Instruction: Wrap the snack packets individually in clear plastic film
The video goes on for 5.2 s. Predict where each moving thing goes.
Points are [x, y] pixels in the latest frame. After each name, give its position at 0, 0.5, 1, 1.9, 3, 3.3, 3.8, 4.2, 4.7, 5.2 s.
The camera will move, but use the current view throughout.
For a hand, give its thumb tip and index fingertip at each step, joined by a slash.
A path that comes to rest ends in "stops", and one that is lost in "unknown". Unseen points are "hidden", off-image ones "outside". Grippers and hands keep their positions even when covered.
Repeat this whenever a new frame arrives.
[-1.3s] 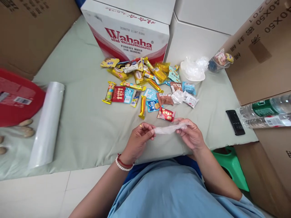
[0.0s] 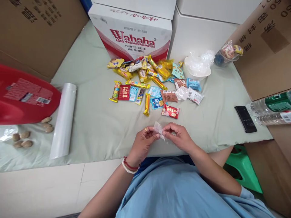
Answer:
clear plastic film sheet: [159, 130] [165, 141] [169, 131] [160, 125] [163, 131] [163, 132] [159, 140] [154, 136] [161, 142] [151, 142]
left hand: [162, 134]/[157, 131] [149, 126]/[144, 126] [170, 150]/[170, 139] [151, 127]/[147, 132] [155, 136]/[156, 143] [158, 132]/[156, 136] [130, 134]/[131, 137] [123, 134]/[124, 138] [136, 146]/[139, 133] [120, 120]/[124, 131]
right hand: [160, 133]/[161, 134] [174, 123]/[175, 126] [177, 119]/[179, 121] [181, 130]/[181, 125] [174, 126]/[173, 125] [172, 133]/[168, 134] [186, 140]/[181, 138] [171, 124]/[170, 124] [175, 129]/[177, 132] [180, 138]/[182, 140]

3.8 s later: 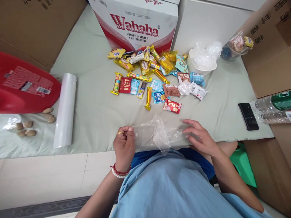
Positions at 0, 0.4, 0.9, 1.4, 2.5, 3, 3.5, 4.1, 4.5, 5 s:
clear plastic film sheet: [160, 134] [155, 130] [160, 136] [151, 137] [157, 132] [158, 134] [147, 129] stops
red and white chocolate pie packet: [137, 58] [137, 58] [137, 58] [137, 58] [137, 58] [137, 58] [137, 58] [138, 58] [158, 80] [159, 81]
left hand: [132, 126]/[132, 130] [124, 127]/[125, 130] [137, 138]/[140, 126] [121, 112]/[125, 123] [142, 131]/[136, 118] [135, 131]/[136, 123] [126, 120]/[128, 112] [128, 121]/[128, 109] [127, 121]/[128, 108] [130, 122]/[128, 109]
right hand: [187, 135]/[182, 133] [173, 119]/[172, 118] [176, 124]/[178, 127] [181, 132]/[183, 135] [170, 125]/[167, 123] [181, 120]/[179, 118] [170, 97]/[167, 99] [143, 61]/[137, 56] [163, 83]/[157, 81] [146, 57]/[140, 52]

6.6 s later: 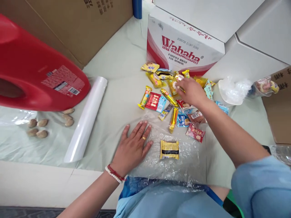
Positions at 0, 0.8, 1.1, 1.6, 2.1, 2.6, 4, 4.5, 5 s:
yellow snack packet with blue logo: [165, 76] [175, 133] [168, 146] [169, 148] [170, 155] [167, 153] [166, 151] [166, 152] [168, 154]
left hand: [151, 141]/[151, 126] [151, 141]/[152, 127] [152, 141]/[152, 126] [152, 141]/[152, 126] [151, 141]/[151, 127] [151, 141]/[151, 127] [153, 153]/[152, 131] [146, 156]/[142, 136] [133, 167]/[153, 158]
right hand: [177, 89]/[174, 87] [177, 133]/[172, 133] [170, 147]/[165, 136] [173, 155]/[168, 142] [174, 149]/[167, 137] [169, 158]/[164, 142] [169, 154]/[164, 138] [166, 155]/[164, 139] [190, 188]/[186, 172]

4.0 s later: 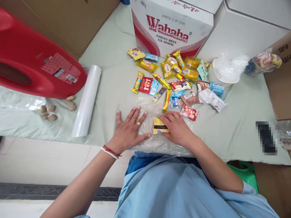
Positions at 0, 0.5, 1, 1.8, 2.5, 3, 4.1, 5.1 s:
clear plastic film sheet: [159, 132] [157, 131] [162, 135] [164, 128] [161, 123] [156, 125] [148, 123] [156, 126]
left hand: [149, 133]/[147, 113] [142, 134]/[135, 114] [131, 143]/[146, 133] [130, 141]/[141, 132] [137, 121]/[136, 122] [146, 151]/[153, 150] [163, 132]/[167, 131] [142, 127]/[142, 128]
right hand: [163, 132]/[158, 118] [161, 133]/[158, 119] [184, 160]/[179, 147] [189, 123]/[185, 123] [180, 112]/[188, 119] [168, 118]/[165, 116] [158, 122]/[155, 123] [158, 137]/[152, 133]

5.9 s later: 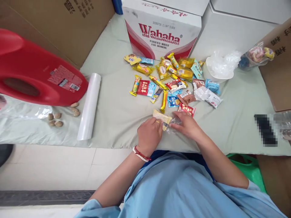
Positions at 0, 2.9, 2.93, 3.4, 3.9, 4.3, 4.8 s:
clear plastic film sheet: [220, 64] [220, 64] [220, 64] [217, 63] [232, 62] [196, 118] [197, 121]
right hand: [172, 121]/[173, 114] [260, 64]/[256, 65] [259, 62]/[256, 64] [217, 57]/[218, 55] [239, 63]/[237, 68] [204, 114]/[199, 117] [206, 118]/[201, 121]

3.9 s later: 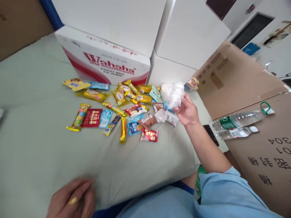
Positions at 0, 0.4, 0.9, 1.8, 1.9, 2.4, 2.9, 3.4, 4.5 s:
clear plastic film sheet: [173, 95] [157, 145] [158, 148] [147, 151] [144, 151] [151, 167] [138, 158] [140, 156] [136, 159]
left hand: [96, 183]/[95, 181] [156, 164]/[154, 156] [164, 167]/[157, 163] [152, 166]/[145, 164] [144, 162]/[140, 163] [142, 173]/[146, 167] [123, 160]/[120, 163] [128, 167]/[121, 169] [114, 158]/[115, 165]
right hand: [179, 95]/[180, 97] [163, 141]/[160, 142] [165, 144]/[163, 146] [154, 152]/[155, 154] [153, 154]/[155, 156] [155, 158]/[157, 159] [152, 161]/[153, 158] [152, 153]/[153, 149] [166, 154]/[165, 153]

